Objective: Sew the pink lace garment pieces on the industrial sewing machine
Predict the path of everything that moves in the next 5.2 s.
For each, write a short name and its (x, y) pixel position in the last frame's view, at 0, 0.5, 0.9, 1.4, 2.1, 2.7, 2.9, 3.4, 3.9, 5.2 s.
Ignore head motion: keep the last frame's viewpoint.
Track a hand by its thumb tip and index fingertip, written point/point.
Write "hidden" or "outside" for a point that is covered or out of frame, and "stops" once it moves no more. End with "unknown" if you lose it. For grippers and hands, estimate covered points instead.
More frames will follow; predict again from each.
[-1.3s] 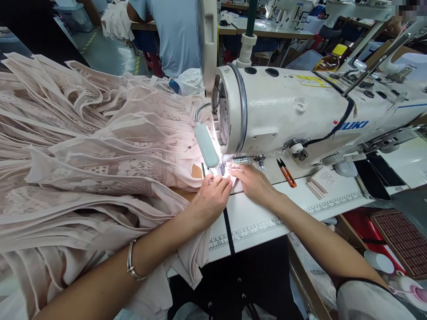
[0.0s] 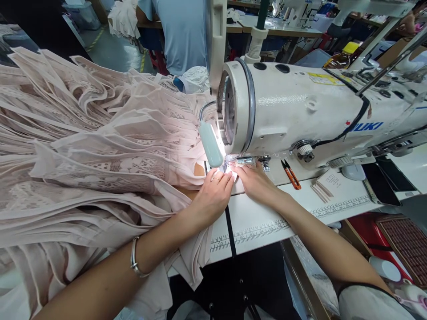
pink lace garment piece: (160, 165) (160, 169) (164, 170) (168, 165) (167, 167) (163, 169) (162, 167) (163, 164) (166, 158) (168, 158)
left hand: (226, 185)/(234, 178) (225, 184)/(233, 176) (220, 180)/(223, 182) (218, 176)/(221, 177) (221, 180)/(227, 185) (221, 182)/(223, 185) (218, 183)/(223, 185) (217, 179)/(223, 181) (219, 174)/(221, 177) (225, 172)/(226, 164)
right hand: (243, 176)/(229, 176) (241, 175)/(230, 175) (244, 176)/(231, 174) (245, 175)/(230, 175) (247, 176)/(236, 182) (241, 182)/(232, 189) (242, 180)/(230, 186) (243, 180)/(229, 182) (244, 178)/(228, 176) (245, 174)/(234, 170)

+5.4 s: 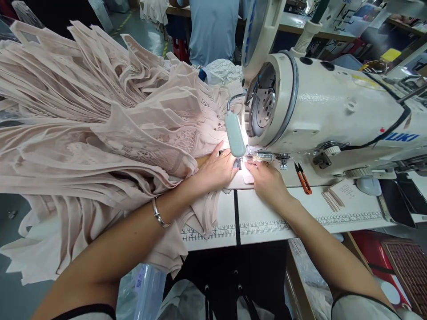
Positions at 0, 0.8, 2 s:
right hand: (256, 173)/(243, 164) (256, 174)/(243, 163) (247, 170)/(242, 162)

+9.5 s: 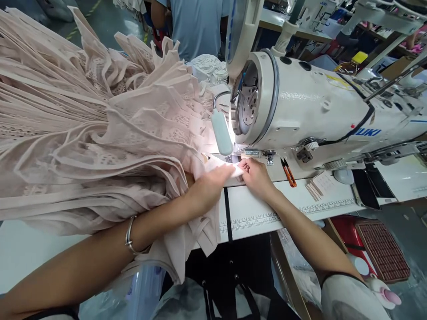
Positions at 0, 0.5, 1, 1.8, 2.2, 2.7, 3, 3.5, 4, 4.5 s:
left hand: (220, 176)/(233, 168) (222, 183)/(234, 172) (224, 177)/(226, 178) (229, 179)/(236, 172) (228, 177)/(237, 171) (228, 175)/(234, 168) (228, 175)/(235, 167) (219, 166)/(221, 169) (224, 171)/(231, 172) (226, 173)/(224, 177)
right hand: (238, 167)/(240, 172) (238, 167)/(239, 172) (239, 172)/(230, 171) (248, 171)/(230, 163) (244, 169)/(229, 162) (243, 168)/(229, 165) (243, 168)/(229, 163) (244, 171)/(230, 170) (249, 167)/(236, 168) (246, 172)/(233, 175)

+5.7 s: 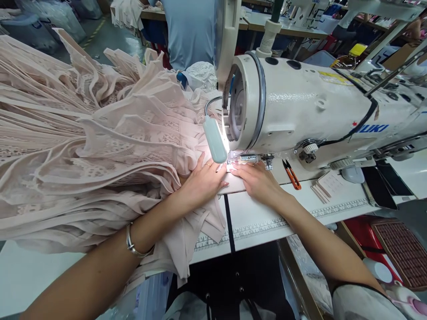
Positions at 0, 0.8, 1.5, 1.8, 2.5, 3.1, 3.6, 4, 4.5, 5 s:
pink lace garment piece: (172, 149) (167, 152) (171, 144) (172, 144) (172, 144) (171, 143) (169, 146) (170, 165) hidden hidden
small pink fabric tab: hidden hidden hidden hidden hidden hidden hidden hidden (324, 192) (272, 194)
left hand: (225, 179)/(224, 171) (217, 172)/(219, 180) (220, 167)/(224, 161) (221, 168)/(224, 160) (221, 168)/(223, 159) (221, 169)/(222, 157) (213, 185)/(212, 192) (207, 248)/(201, 250) (214, 188)/(213, 197) (203, 189)/(220, 181)
right hand: (244, 176)/(229, 173) (243, 172)/(231, 164) (247, 175)/(231, 168) (250, 176)/(231, 168) (249, 176)/(230, 165) (246, 172)/(230, 165) (239, 172)/(235, 166) (236, 207)/(220, 201) (330, 184)/(335, 188) (287, 179)/(280, 184)

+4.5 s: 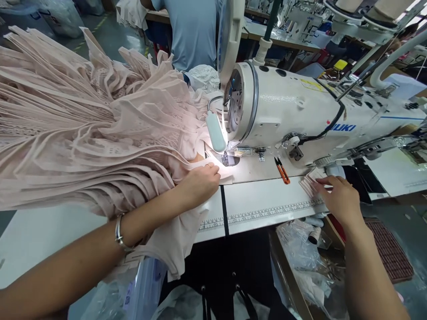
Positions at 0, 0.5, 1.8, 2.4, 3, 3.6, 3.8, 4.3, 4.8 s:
small pink fabric tab: (310, 186) (263, 184) (231, 173) (233, 173) (234, 176) (234, 175) (234, 175) (234, 173) (233, 172)
left hand: (211, 178)/(211, 186) (201, 178)/(217, 172) (216, 174)/(229, 169) (223, 179)/(231, 171) (226, 176)/(232, 171) (227, 176)/(232, 169) (226, 176)/(231, 169) (225, 173)/(231, 166) (225, 172)/(230, 165)
right hand: (314, 178)/(319, 183) (276, 170)/(271, 176) (233, 164)/(235, 169) (234, 165)/(231, 168) (237, 170)/(225, 163) (234, 169)/(224, 164) (234, 169)/(226, 166) (234, 167)/(225, 163) (237, 167)/(226, 165)

